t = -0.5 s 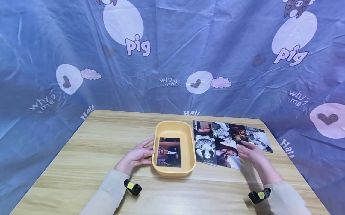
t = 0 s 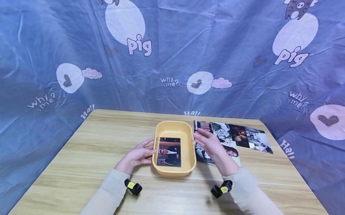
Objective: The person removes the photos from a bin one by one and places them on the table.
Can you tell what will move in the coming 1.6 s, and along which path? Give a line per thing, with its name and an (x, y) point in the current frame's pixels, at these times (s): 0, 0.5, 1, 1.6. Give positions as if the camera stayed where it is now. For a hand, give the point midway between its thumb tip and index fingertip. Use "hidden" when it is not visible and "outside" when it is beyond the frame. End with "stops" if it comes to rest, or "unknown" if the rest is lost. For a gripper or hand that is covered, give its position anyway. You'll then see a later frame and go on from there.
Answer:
right hand: (201, 133) (181, 145) (180, 147) unknown

